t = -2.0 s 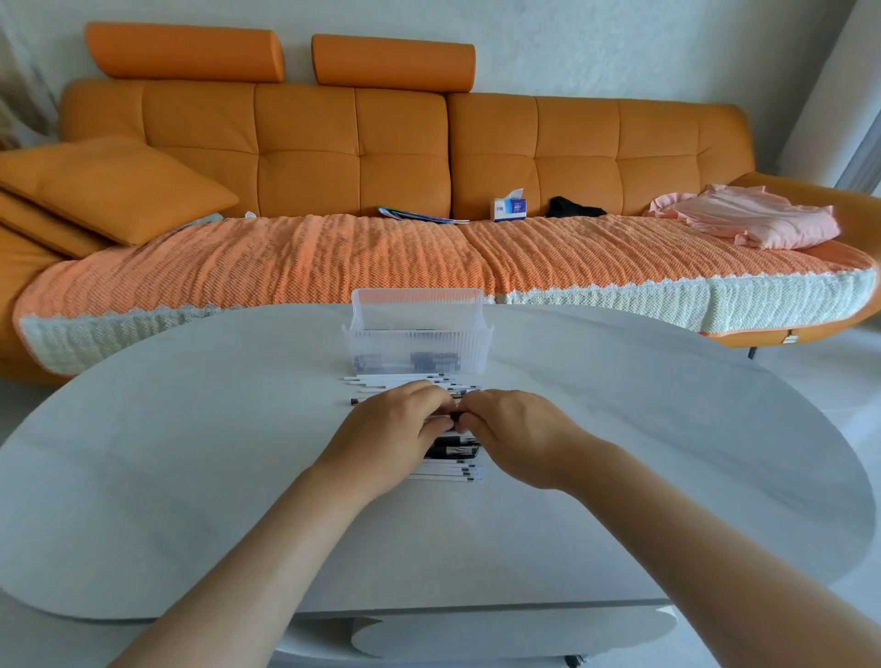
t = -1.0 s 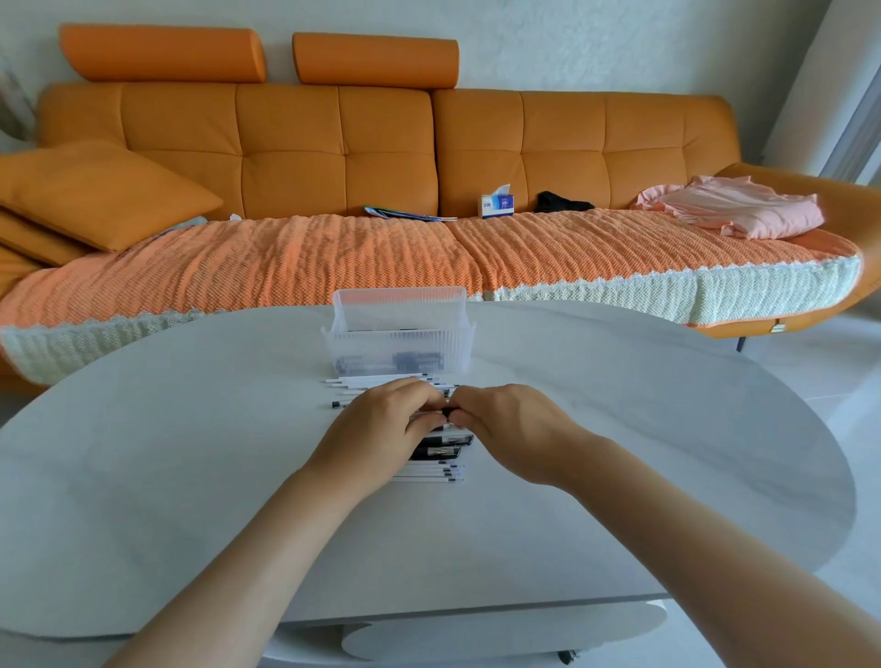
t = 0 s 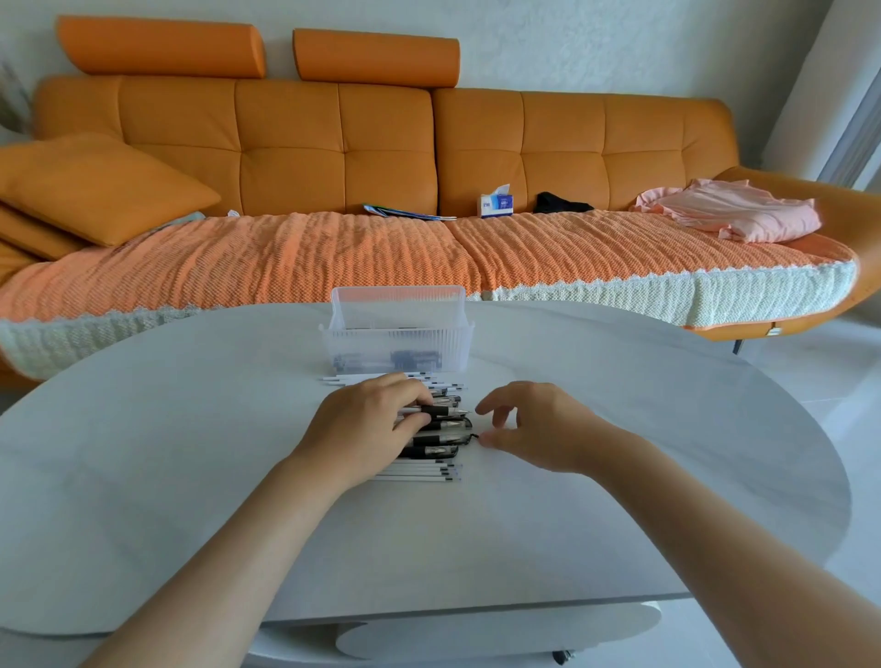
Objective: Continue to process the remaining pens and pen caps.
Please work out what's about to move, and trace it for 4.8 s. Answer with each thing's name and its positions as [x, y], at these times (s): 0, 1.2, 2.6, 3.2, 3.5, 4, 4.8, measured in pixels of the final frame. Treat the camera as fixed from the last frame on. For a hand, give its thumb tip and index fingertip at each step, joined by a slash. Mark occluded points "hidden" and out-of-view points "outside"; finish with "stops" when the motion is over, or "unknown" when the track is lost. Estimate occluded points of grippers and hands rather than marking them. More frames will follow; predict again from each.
clear pen barrel with black grip: [410, 410] [405, 415] [400, 420] [336, 405] [368, 433] [388, 467] [387, 428]
small metal pen tip: [458, 412] [434, 414] [445, 419] [468, 419] [478, 420] [495, 420] [495, 426]
white pen refill: hidden hidden hidden [406, 426] [412, 438] [408, 481] [408, 481]
left hand: [428, 412]/[430, 404] [421, 408]/[419, 411] [414, 413]/[417, 416] [351, 411]/[351, 405] [390, 434]/[385, 431] [405, 474]/[408, 464] [407, 437]/[405, 423]
right hand: [478, 432]/[475, 410] [438, 410]/[436, 414] [450, 413]/[452, 417] [451, 421]/[454, 427] [439, 433]/[439, 428] [497, 415]/[497, 413] [467, 377]/[459, 377]

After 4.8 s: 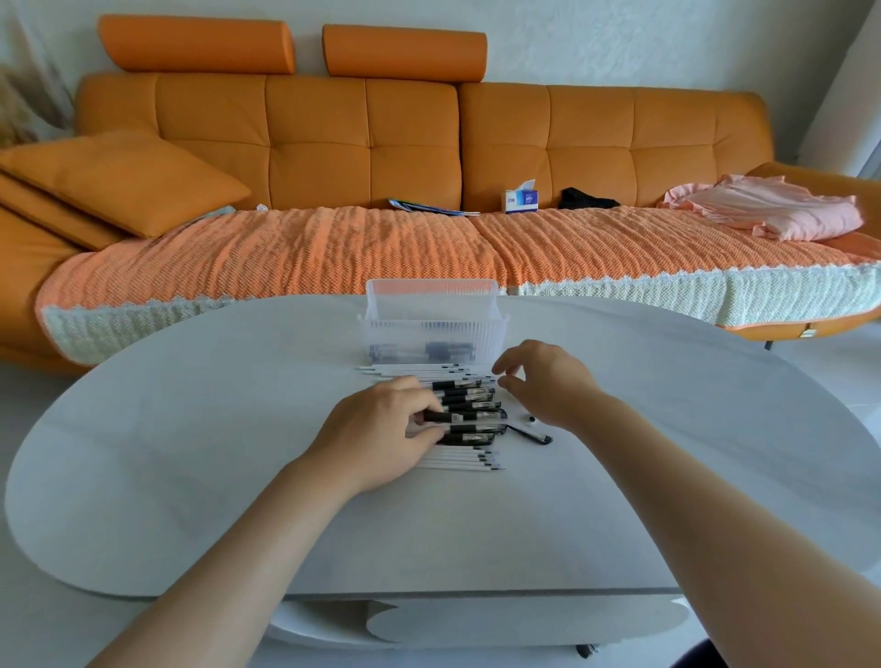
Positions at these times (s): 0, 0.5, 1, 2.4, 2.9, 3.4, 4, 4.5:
clear pen barrel with black grip: [427, 416] [415, 387] [403, 369] [394, 378] [414, 389] [426, 397] [447, 399] [470, 399]
white pen refill: [438, 377] [449, 377] [451, 373] [454, 374] [460, 385] [460, 393] hidden hidden
tiny white refill cap: hidden hidden hidden hidden hidden [471, 396] [480, 395] [505, 407]
left hand: [447, 424]/[443, 411] [426, 386]/[427, 383] [406, 373]/[406, 370] [408, 372]/[418, 370] [429, 384]/[442, 381] [445, 391]/[452, 390] [474, 397]/[473, 395] [489, 394]/[490, 398]
right hand: [501, 369]/[493, 369] [498, 370]/[497, 376] [491, 368]/[488, 374] [504, 366]/[493, 371] [487, 384]/[490, 384] [478, 393]/[477, 398] [486, 394]/[484, 403] [510, 401]/[512, 411]

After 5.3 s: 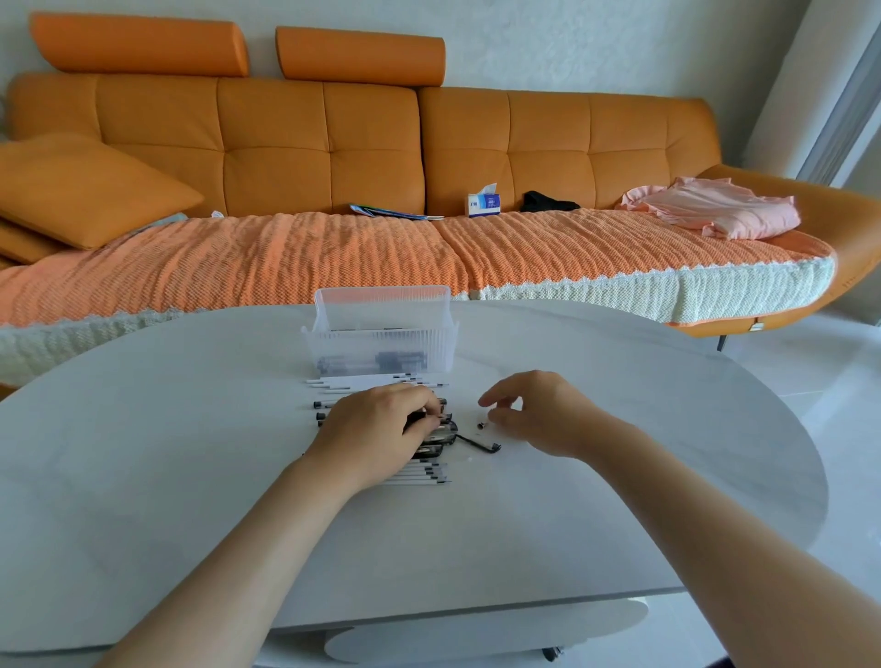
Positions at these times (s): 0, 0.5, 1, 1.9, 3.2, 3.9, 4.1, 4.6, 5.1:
clear pen barrel with black grip: [414, 416] [407, 411] [405, 413] [411, 413] [415, 407] [415, 403] [414, 403] [415, 403] [396, 413]
pen cap with black clip: [479, 443] [479, 443] [479, 443] [479, 443] [479, 443] [481, 404] [475, 403] [458, 400] [415, 410]
small metal pen tip: [483, 424] [457, 413] [436, 415] [438, 415] [445, 409] [447, 403] [446, 404] hidden hidden
left hand: [437, 411]/[439, 408] [430, 409]/[432, 407] [429, 411]/[429, 410] [431, 416]/[426, 410] [432, 416]/[432, 409] [423, 406]/[434, 396] [423, 407]/[435, 400] [418, 402]/[427, 398] [392, 416]/[405, 408]
right hand: [490, 410]/[477, 403] [457, 410]/[460, 405] [438, 418]/[442, 413] [439, 418]/[443, 413] [446, 406]/[449, 419] [471, 400]/[470, 400] [460, 404]/[460, 400] [441, 397]/[451, 408] [417, 411]/[433, 437]

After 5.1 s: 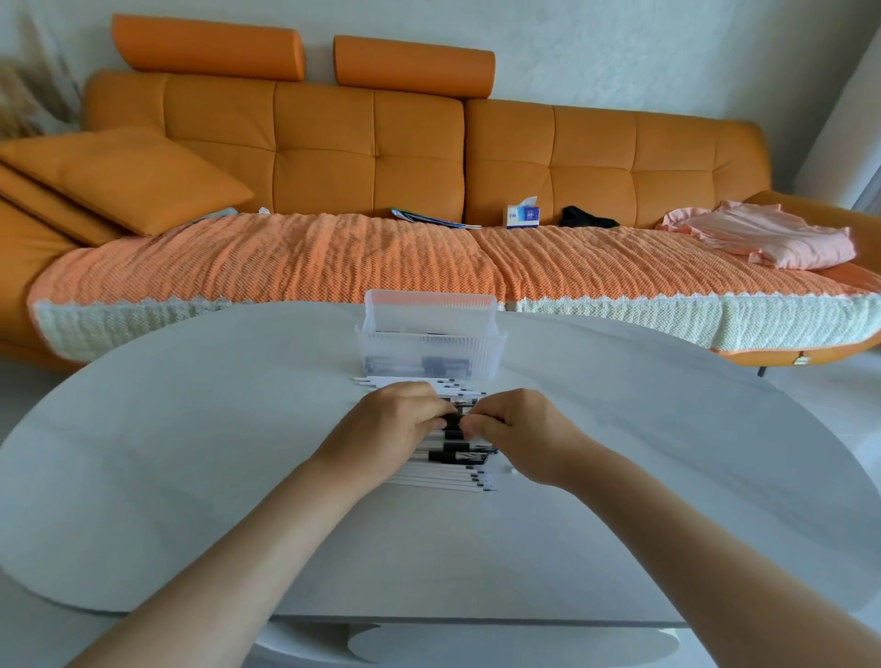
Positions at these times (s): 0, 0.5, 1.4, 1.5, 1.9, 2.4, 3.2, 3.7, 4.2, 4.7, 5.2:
clear pen barrel with black grip: [446, 417] [424, 385] [423, 334] [420, 334] hidden hidden hidden hidden hidden hidden hidden
pen cap with black clip: [468, 416] [441, 387] hidden hidden hidden hidden hidden hidden hidden hidden hidden
white pen refill: [436, 486] [436, 486] [436, 486] [436, 486] [436, 486] [463, 472] [469, 453] [459, 442] [458, 440] [461, 453] [456, 490]
tiny white refill cap: [507, 470] [507, 470] [507, 470] [507, 470] [507, 470] [507, 470] [500, 452] [484, 437] [474, 437] [475, 454] hidden
left hand: [442, 420]/[454, 413] [421, 383]/[418, 383] [397, 360]/[380, 317] [398, 362]/[380, 317] [405, 364]/[400, 323] [455, 468]/[460, 464] [457, 458]/[449, 457] [448, 440]/[453, 437] [447, 437]/[453, 440] [452, 450]/[460, 451] [462, 486]/[470, 466]
right hand: [466, 417]/[481, 444] [451, 387]/[434, 374] [440, 325]/[432, 339] [430, 324]/[431, 340] [448, 331]/[426, 327] [508, 445]/[489, 452] [507, 453]/[496, 449] [490, 436]/[487, 435] [476, 435]/[480, 436] [477, 447]/[488, 463] [497, 442]/[482, 436]

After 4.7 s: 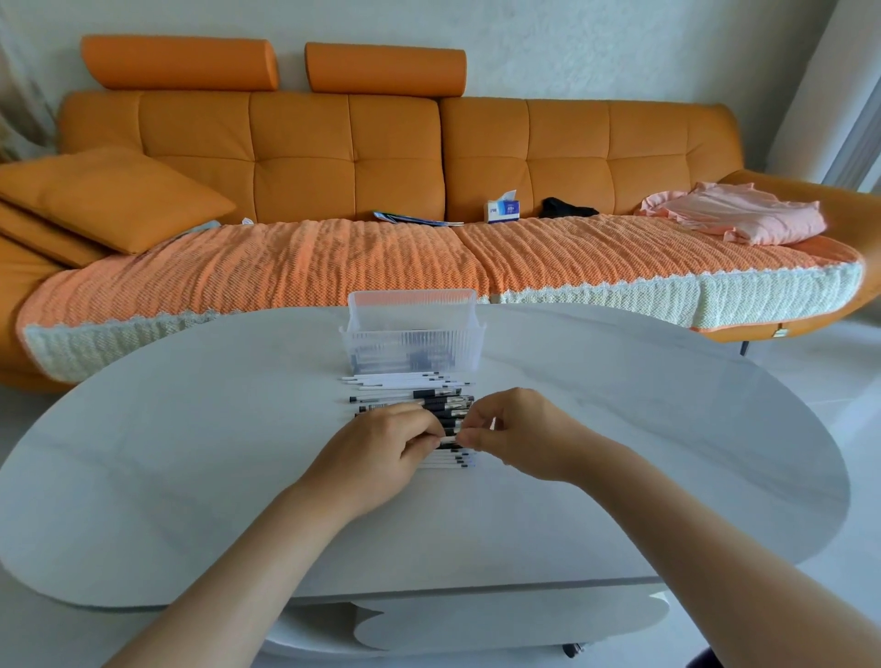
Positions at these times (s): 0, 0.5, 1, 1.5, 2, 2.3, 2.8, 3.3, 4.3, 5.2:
white pen refill: [446, 439] [442, 474] hidden hidden hidden hidden hidden hidden hidden hidden
clear pen barrel with black grip: [439, 439] [439, 439] [437, 423] [431, 415] [427, 419] [424, 418] [430, 416] [416, 409] [426, 418] [425, 422]
pen cap with black clip: hidden [468, 431] [464, 419] [457, 414] [449, 418] [447, 417] [455, 415] [496, 422] hidden hidden
left hand: [436, 437]/[444, 437] [448, 470]/[455, 451] [448, 454]/[446, 415] [424, 417]/[424, 408] [439, 427]/[437, 412] [438, 422]/[437, 416] [446, 423]/[446, 415] [427, 412]/[429, 401] [435, 423]/[441, 410] [429, 414]/[431, 417]
right hand: [459, 432]/[470, 446] [480, 427]/[466, 423] [477, 415]/[468, 416] [469, 410]/[459, 406] [454, 414]/[457, 436] [451, 410]/[461, 430] [457, 410]/[468, 427] [503, 423]/[483, 419] [461, 411]/[461, 422] [449, 433]/[454, 412]

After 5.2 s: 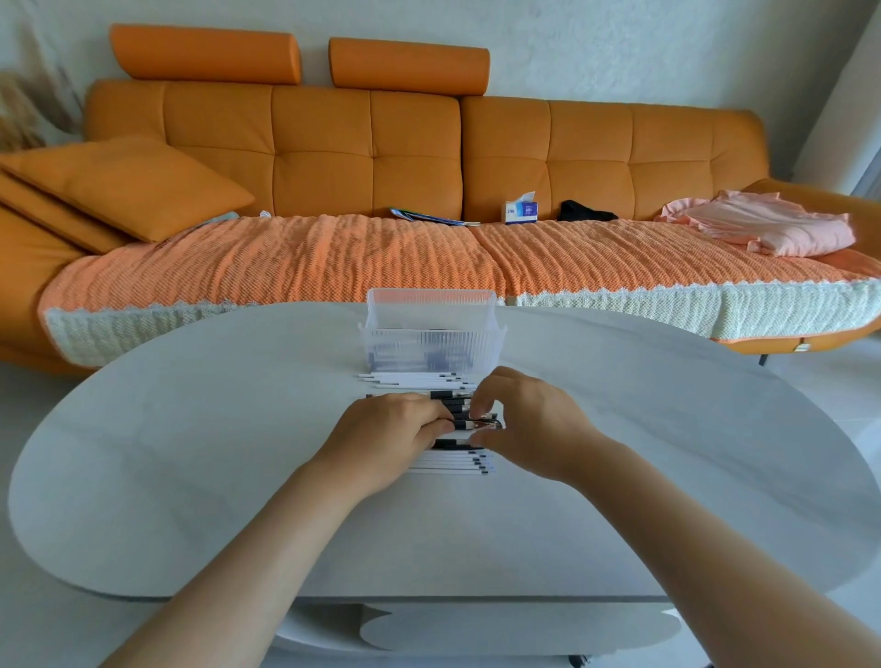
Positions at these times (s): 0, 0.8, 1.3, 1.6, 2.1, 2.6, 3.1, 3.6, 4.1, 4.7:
clear pen barrel with black grip: [440, 423] [422, 424] [410, 421] [423, 437] [432, 464] [428, 444] [425, 440] [412, 404] [428, 396] [418, 385]
small metal pen tip: [479, 423] [498, 424] [502, 430] [505, 435] [513, 423] stops
white pen refill: hidden [468, 424] [456, 432] [461, 446] [467, 484] [453, 458] stops
white pen refill: hidden [437, 387] [437, 387] [437, 387] [437, 387] [437, 387] [432, 387] [453, 381] [470, 385] [474, 383]
left hand: [449, 416]/[450, 419] [429, 419]/[428, 419] [422, 434]/[421, 423] [435, 442]/[428, 437] [446, 473]/[448, 453] [450, 452]/[452, 420] [447, 445]/[451, 411] [429, 411]/[431, 379] [432, 399]/[435, 395] [411, 390]/[434, 367]
right hand: [468, 436]/[474, 415] [497, 420]/[496, 423] [488, 428]/[489, 430] [507, 439]/[503, 428] [521, 417]/[514, 418] [510, 386]/[502, 381] [494, 376]/[485, 386] [506, 366]/[500, 373] [501, 394]/[484, 384] [524, 378]/[505, 389]

